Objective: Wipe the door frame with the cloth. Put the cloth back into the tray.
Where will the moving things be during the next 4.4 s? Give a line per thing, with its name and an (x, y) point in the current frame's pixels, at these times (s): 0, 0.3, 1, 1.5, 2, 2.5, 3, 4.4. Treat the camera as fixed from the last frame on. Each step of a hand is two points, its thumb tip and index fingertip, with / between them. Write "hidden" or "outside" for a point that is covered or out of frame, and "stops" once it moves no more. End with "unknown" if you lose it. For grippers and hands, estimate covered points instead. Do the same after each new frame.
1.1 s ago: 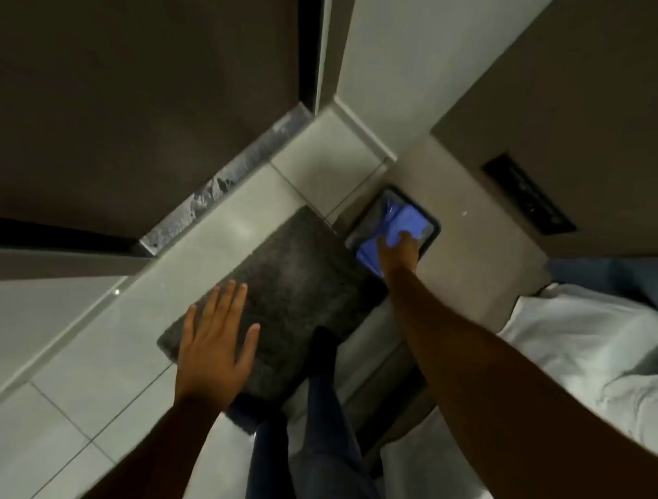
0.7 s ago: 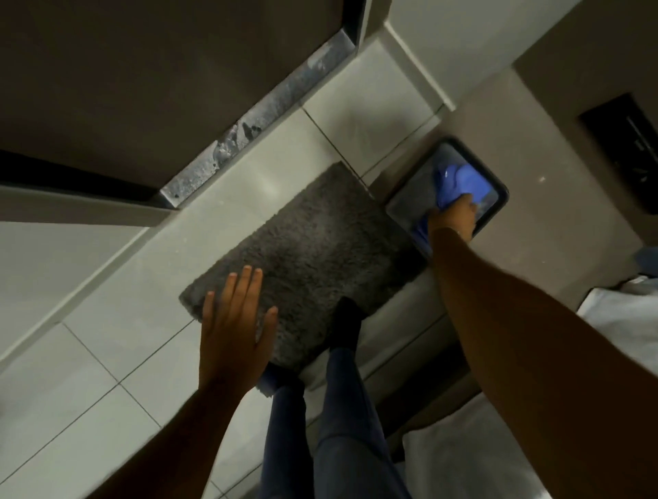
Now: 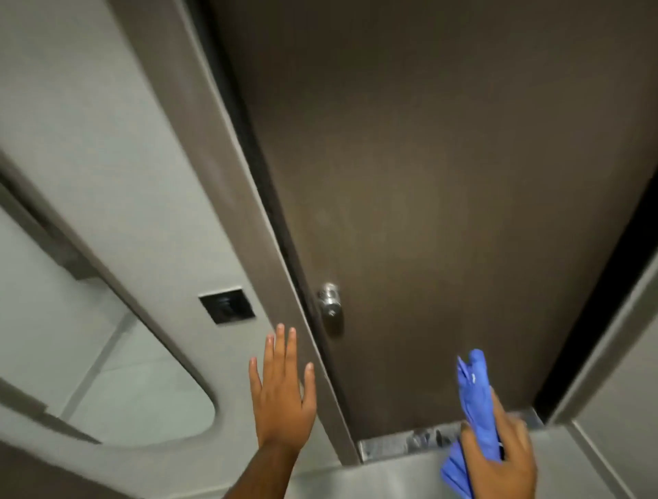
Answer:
blue cloth: (474, 417) (323, 281) (228, 183) outside (126, 5) (268, 280) (135, 14) outside
left hand: (301, 359)/(282, 324) (186, 225)/(155, 188) (132, 102)/(86, 52) (125, 103)/(85, 56) (133, 104)/(88, 59) (128, 104)/(86, 58) (135, 104)/(86, 59) outside
right hand: (448, 417)/(463, 380) (315, 311)/(336, 266) (226, 209)/(222, 174) outside (162, 90)/(136, 18) (291, 287)/(254, 283) (182, 50)/(143, 18) outside

